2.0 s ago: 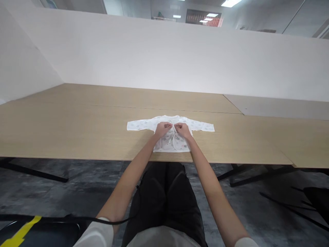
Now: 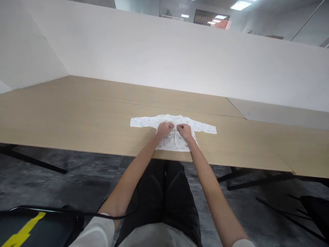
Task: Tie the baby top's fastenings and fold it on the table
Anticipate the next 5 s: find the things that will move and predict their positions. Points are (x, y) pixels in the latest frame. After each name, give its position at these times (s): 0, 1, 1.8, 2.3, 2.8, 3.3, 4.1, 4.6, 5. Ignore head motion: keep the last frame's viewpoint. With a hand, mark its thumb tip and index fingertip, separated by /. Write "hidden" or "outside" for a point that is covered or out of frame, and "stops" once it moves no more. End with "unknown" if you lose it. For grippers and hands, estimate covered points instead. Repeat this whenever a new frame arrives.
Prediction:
white patterned baby top: (174, 132) (174, 133) (174, 133) (174, 133) (174, 133) (174, 133) (181, 118) (176, 135) (176, 135)
left hand: (173, 128)/(174, 128) (176, 134)/(177, 134) (176, 131)/(176, 130) (175, 133)/(177, 130) (174, 137)/(174, 136) (146, 120)/(145, 118) (136, 110)/(133, 110) (139, 141)/(139, 133) (135, 132)/(132, 126)
right hand: (177, 128)/(176, 129) (179, 133)/(178, 126) (177, 134)/(177, 130) (176, 135)/(178, 132) (177, 137)/(175, 138) (207, 127)/(206, 125) (228, 117)/(232, 120) (226, 144)/(226, 140) (225, 140)/(224, 139)

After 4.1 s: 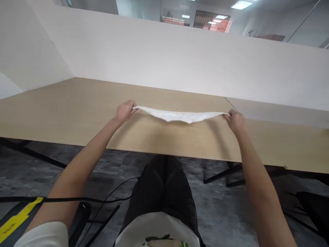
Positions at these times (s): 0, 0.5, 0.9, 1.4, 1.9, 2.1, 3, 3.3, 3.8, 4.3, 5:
white patterned baby top: (179, 116) (175, 132) (175, 132) (172, 131) (173, 131) (173, 132) (176, 132) (175, 131) stops
left hand: (138, 108)/(135, 109) (141, 138)/(140, 130) (136, 129)/(134, 123) (135, 133)/(133, 128) (133, 130)/(131, 126) (132, 131)/(130, 126) (169, 132)/(170, 129) (161, 131)/(163, 129) (162, 133)/(164, 129) (156, 142)/(159, 141) (155, 143)/(155, 143)
right hand: (223, 115)/(227, 117) (223, 140)/(222, 136) (221, 136)/(221, 136) (193, 126)/(189, 123) (174, 135)/(170, 133) (174, 147)/(171, 145) (168, 174)/(163, 172) (181, 128)/(178, 127) (179, 128)/(179, 128) (215, 132)/(213, 131) (196, 149)/(191, 147)

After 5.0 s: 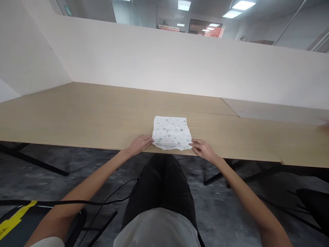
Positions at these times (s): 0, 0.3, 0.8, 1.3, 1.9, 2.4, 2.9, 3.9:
left hand: (152, 143)/(153, 143) (151, 150)/(154, 146) (151, 136)/(152, 134) (154, 121)/(154, 122) (157, 123)/(158, 121) (152, 118)/(153, 117) (150, 119)/(153, 121) (157, 124)/(156, 123)
right hand: (194, 147)/(188, 146) (193, 153)/(189, 149) (196, 140)/(194, 140) (188, 123)/(187, 120) (187, 124)/(186, 123) (192, 122)/(191, 122) (198, 123)/(196, 125) (185, 122)/(185, 123)

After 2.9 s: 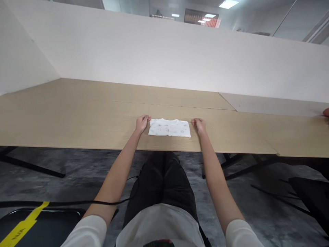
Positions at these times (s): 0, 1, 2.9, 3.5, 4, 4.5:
left hand: (147, 115)/(150, 118) (155, 120)/(154, 120) (133, 120)/(128, 117) (167, 118)/(168, 118) stops
right hand: (197, 118)/(195, 120) (183, 117)/(183, 118) unknown

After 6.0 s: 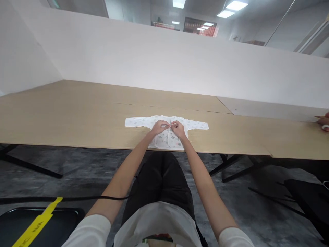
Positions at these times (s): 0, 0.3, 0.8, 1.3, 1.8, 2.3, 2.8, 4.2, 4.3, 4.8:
left hand: (170, 127)/(170, 127) (168, 127)/(169, 128) (169, 134)/(169, 134) (169, 133)/(168, 134) (169, 136)/(169, 132) (170, 137)/(168, 132) (170, 125)/(167, 129) (169, 120)/(169, 120) stops
right hand: (172, 127)/(171, 125) (174, 125)/(174, 123) (171, 135)/(169, 133) (170, 135)/(172, 134) (172, 134)/(170, 132) (170, 128)/(171, 126) (171, 123)/(170, 124) stops

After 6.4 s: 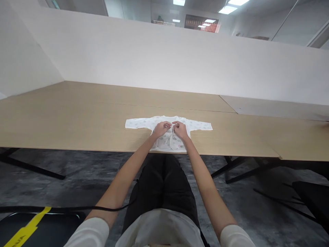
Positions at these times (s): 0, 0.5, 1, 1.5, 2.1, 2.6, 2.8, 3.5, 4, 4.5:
left hand: (170, 127)/(172, 126) (171, 126)/(171, 126) (171, 127)/(170, 125) (171, 127)/(171, 125) (170, 135)/(172, 136) stops
right hand: (176, 127)/(172, 124) (172, 129)/(171, 125) (171, 129)/(171, 125) (172, 127)/(172, 125) (172, 132)/(171, 132) (175, 135)/(173, 132) (174, 135)/(173, 131) (172, 135)/(171, 132) stops

